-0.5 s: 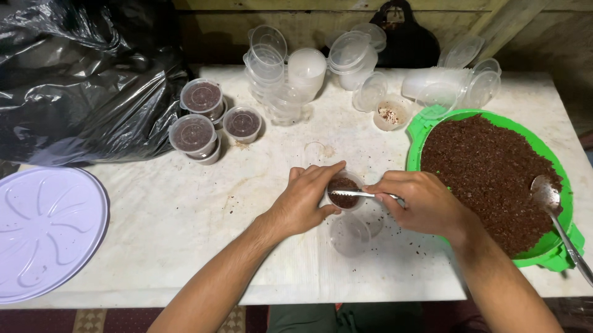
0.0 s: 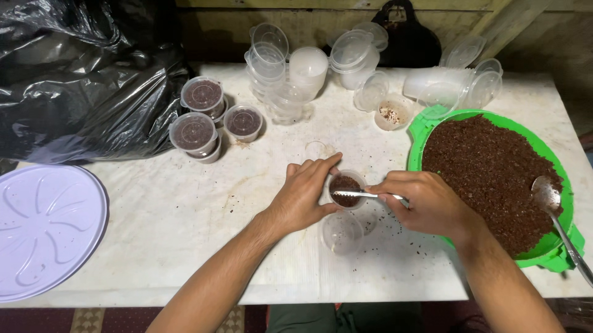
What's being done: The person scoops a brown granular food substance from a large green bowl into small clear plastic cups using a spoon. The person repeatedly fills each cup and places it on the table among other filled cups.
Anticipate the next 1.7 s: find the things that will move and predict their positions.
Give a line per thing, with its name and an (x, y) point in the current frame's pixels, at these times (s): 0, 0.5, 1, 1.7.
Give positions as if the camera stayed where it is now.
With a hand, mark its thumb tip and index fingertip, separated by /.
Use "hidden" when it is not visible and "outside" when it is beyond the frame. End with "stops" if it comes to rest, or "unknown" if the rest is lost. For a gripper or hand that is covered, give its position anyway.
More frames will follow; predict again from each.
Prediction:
left hand: (335, 212)/(339, 159) (319, 189)/(333, 159) (339, 251)/(342, 171) (313, 228)/(331, 162)

